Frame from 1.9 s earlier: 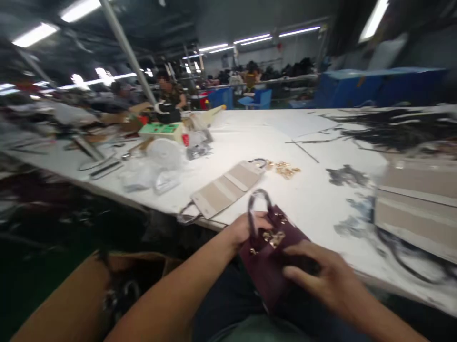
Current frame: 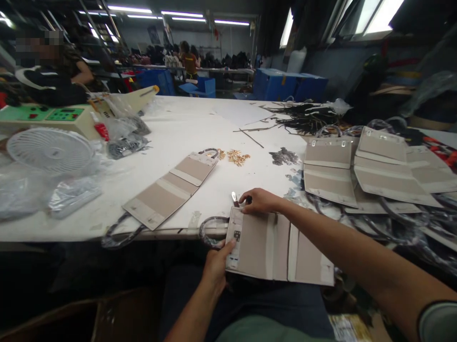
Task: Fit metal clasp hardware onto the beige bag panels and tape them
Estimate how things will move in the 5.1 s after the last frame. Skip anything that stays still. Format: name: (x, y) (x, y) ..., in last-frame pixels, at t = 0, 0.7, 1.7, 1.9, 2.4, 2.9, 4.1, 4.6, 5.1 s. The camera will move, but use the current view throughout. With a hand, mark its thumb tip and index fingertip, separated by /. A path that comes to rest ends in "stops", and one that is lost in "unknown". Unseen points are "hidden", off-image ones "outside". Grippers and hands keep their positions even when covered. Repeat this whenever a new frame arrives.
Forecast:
hand tool with wrapped handle: hidden hidden (222, 235) (230, 230) (245, 225) hidden (276, 220) hidden hidden
left hand: (238, 241)/(238, 239) (240, 233)/(239, 233) (236, 237)/(235, 238) (235, 237)/(235, 237) (237, 236)/(238, 236) (226, 237)/(217, 230) (236, 219)/(241, 207) (233, 221)/(238, 207) (234, 223)/(239, 207)

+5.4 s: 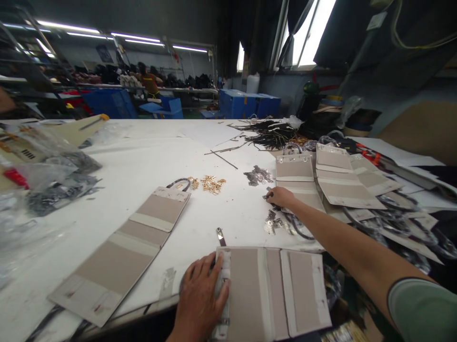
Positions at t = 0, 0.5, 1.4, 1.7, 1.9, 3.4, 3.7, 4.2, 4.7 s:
beige and maroon bag panel with handles: (270, 293) (279, 290) (279, 288) (278, 286) (276, 287) (284, 302) (284, 296) (286, 296) hidden
hand tool with wrapped handle: hidden hidden hidden hidden hidden (231, 256) (228, 248) (218, 256) (220, 255)
small silver backing plate: hidden (253, 219) (225, 260) (225, 259) (224, 258) (229, 259) (228, 258) (228, 264) hidden
left hand: (222, 280)/(224, 256) (227, 285)/(225, 258) (226, 288)/(222, 261) (223, 277)/(221, 258) (221, 264)/(221, 255) (225, 257)/(223, 259) stops
right hand: (269, 201)/(268, 197) (256, 217)/(256, 219) (231, 260)/(234, 264) (231, 258)/(234, 260) (232, 260)/(232, 260) (229, 236)/(237, 253) (220, 231)/(231, 252) (203, 238)/(217, 256) (206, 241)/(220, 256)

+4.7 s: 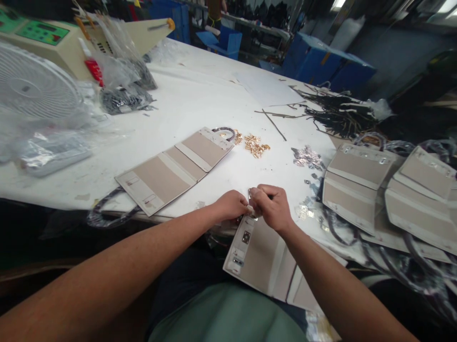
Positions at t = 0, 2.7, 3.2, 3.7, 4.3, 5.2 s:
beige bag panel with handles: (176, 169) hidden hidden (183, 183) (187, 227) (189, 255)

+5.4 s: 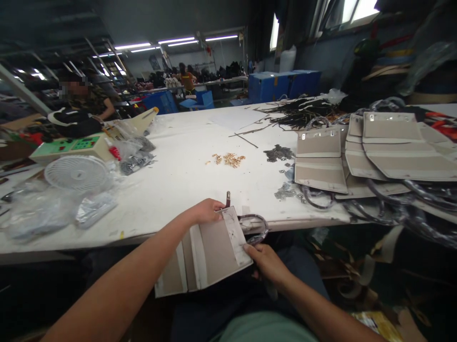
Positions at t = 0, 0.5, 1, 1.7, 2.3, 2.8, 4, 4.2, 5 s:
beige bag panel with handles: (204, 253) (193, 248) (188, 252) (188, 245) (185, 250) stops
right hand: (244, 246)/(246, 262) (237, 226)/(236, 215) (233, 218)/(232, 211) (232, 218)/(231, 211) (279, 195)/(276, 190) (277, 194)/(274, 192) (233, 229)/(230, 230) stops

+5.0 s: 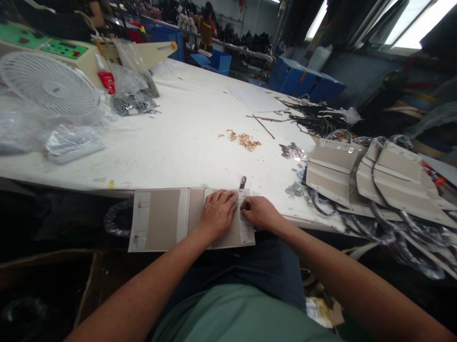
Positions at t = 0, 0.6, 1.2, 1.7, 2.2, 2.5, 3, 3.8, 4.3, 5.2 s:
beige bag panel with handles: (191, 219) (193, 220) (191, 208) (196, 206) (193, 208) (191, 210) (192, 220) (189, 221) (191, 220) (195, 215)
hand tool with wrapped handle: (257, 197) (257, 197) (257, 197) (257, 197) (257, 197) (257, 197) hidden hidden hidden (254, 184)
left hand: (235, 206)/(239, 194) (234, 205)/(239, 193) (232, 201)/(238, 189) (233, 201)/(239, 189) (233, 201)/(238, 189) (233, 201)/(238, 190) (234, 205)/(238, 193) (235, 204)/(238, 192) (237, 197)/(240, 193) (239, 194)/(241, 194)
right hand: (244, 209)/(242, 210) (257, 199)/(254, 199) (301, 176)/(295, 172) (300, 180)/(293, 177) (301, 184)/(297, 183) (303, 184)/(299, 184) (252, 192)/(245, 192) (245, 194)/(240, 193) (245, 193)/(241, 194) (272, 155)/(270, 169)

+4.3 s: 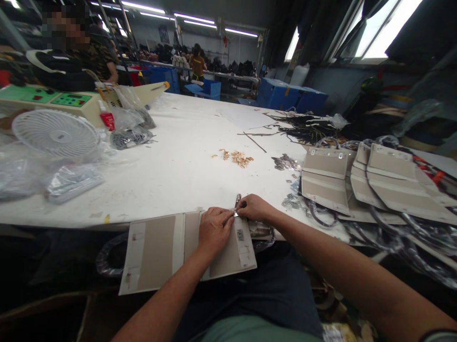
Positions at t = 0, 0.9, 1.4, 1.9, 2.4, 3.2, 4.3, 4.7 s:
beige bag panel with handles: (187, 249) (191, 243) (195, 246) (196, 249) (197, 252) (196, 249) (202, 249) (201, 247)
hand tool with wrapped handle: hidden (246, 204) (238, 203) (233, 205) (229, 206) (247, 208) hidden hidden
right hand: (240, 212)/(237, 214) (260, 174)/(260, 188) (229, 186)/(235, 199) (215, 190)/(226, 203) (217, 189)/(230, 203) (234, 192)/(242, 204) (245, 229)/(246, 230) (247, 228)/(244, 225)

